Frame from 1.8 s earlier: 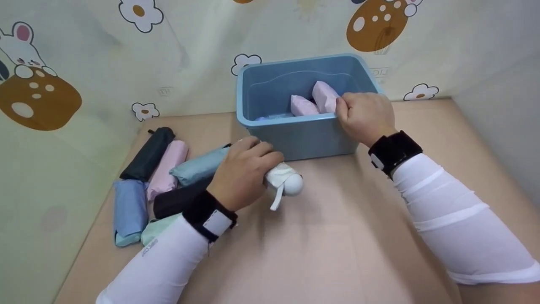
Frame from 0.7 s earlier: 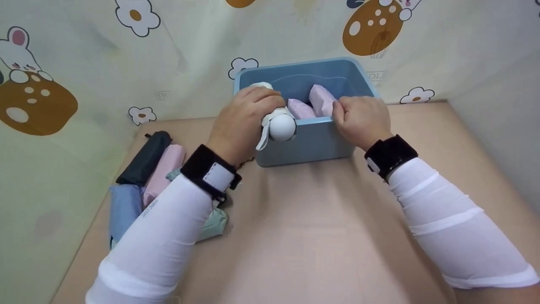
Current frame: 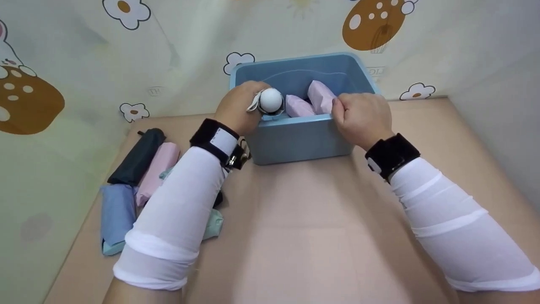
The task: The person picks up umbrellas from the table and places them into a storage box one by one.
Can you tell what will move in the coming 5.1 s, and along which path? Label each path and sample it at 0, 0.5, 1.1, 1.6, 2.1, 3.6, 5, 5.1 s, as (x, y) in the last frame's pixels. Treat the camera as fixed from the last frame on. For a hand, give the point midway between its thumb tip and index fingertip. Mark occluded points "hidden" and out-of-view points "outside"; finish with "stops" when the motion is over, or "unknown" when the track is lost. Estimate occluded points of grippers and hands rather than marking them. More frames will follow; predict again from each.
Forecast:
pale white folded umbrella with round handle: (267, 105) (269, 106) (273, 109) (283, 110) stops
teal folded umbrella with black handle: (166, 174) (166, 174) (166, 174) (166, 174) (166, 174) (166, 174) (203, 174) (203, 174)
left hand: (263, 106) (264, 106) (264, 107) (264, 105) (267, 107) (205, 149) (202, 165) (203, 165)

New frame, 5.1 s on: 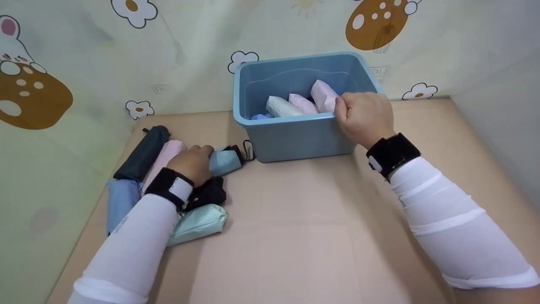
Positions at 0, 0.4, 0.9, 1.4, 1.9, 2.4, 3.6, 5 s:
teal folded umbrella with black handle: (211, 164) (214, 165) (216, 167) (216, 166) (216, 160) (210, 142) (277, 104) (262, 103)
left hand: (207, 162) (211, 164) (213, 165) (215, 165) (216, 162) (213, 144) (286, 104) (246, 129)

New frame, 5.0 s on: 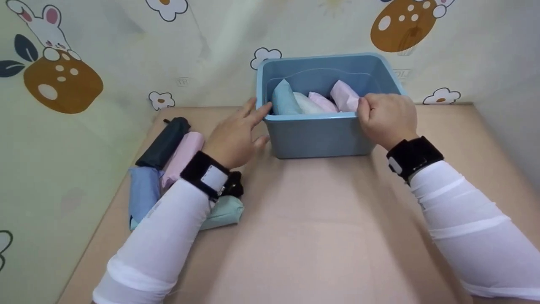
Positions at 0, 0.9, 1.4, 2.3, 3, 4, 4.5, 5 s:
black folded umbrella: (231, 184) (231, 184) (213, 181) (214, 181) (219, 155) (276, 108) (312, 83) (318, 95)
left hand: (267, 124) (231, 206) (226, 179) (214, 181) (219, 151) (274, 104) (305, 86) (306, 101)

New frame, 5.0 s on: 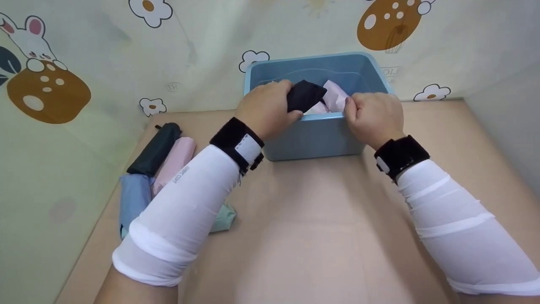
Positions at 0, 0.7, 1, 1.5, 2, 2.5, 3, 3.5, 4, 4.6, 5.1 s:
black folded umbrella: (295, 98) (294, 97) (300, 96) (302, 82) (299, 90) (298, 93) (299, 97) (300, 98) (308, 104) stops
left hand: (293, 103) (288, 100) (294, 98) (295, 87) (294, 94) (294, 96) (294, 97) (293, 97) (292, 99) (297, 102) (285, 113)

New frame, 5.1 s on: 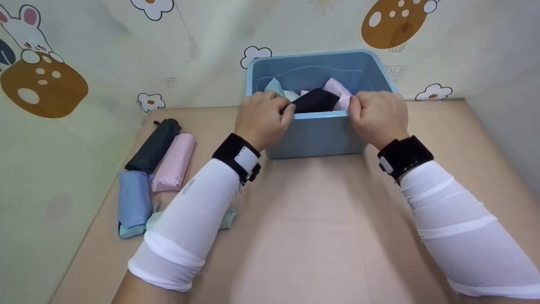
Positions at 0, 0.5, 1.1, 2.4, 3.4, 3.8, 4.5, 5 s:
mint green folded umbrella: (190, 221) (190, 221) (190, 221) (190, 221) (203, 221) (224, 191) (231, 185) (226, 181)
left hand: (288, 111) (271, 122) (243, 150) (225, 195) (217, 214) (226, 181) (231, 177) (227, 171)

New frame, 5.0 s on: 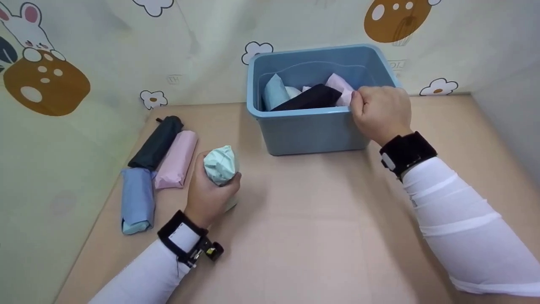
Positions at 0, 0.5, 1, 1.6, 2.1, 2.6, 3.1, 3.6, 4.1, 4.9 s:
mint green folded umbrella: (221, 176) (232, 151) (269, 95) (298, 96) (293, 91) (287, 91) (285, 94) (273, 86) (272, 86) (274, 90)
left hand: (228, 167) (240, 147) (274, 103) (303, 100) (293, 95) (291, 94) (301, 92) (291, 98) (294, 98) (272, 100)

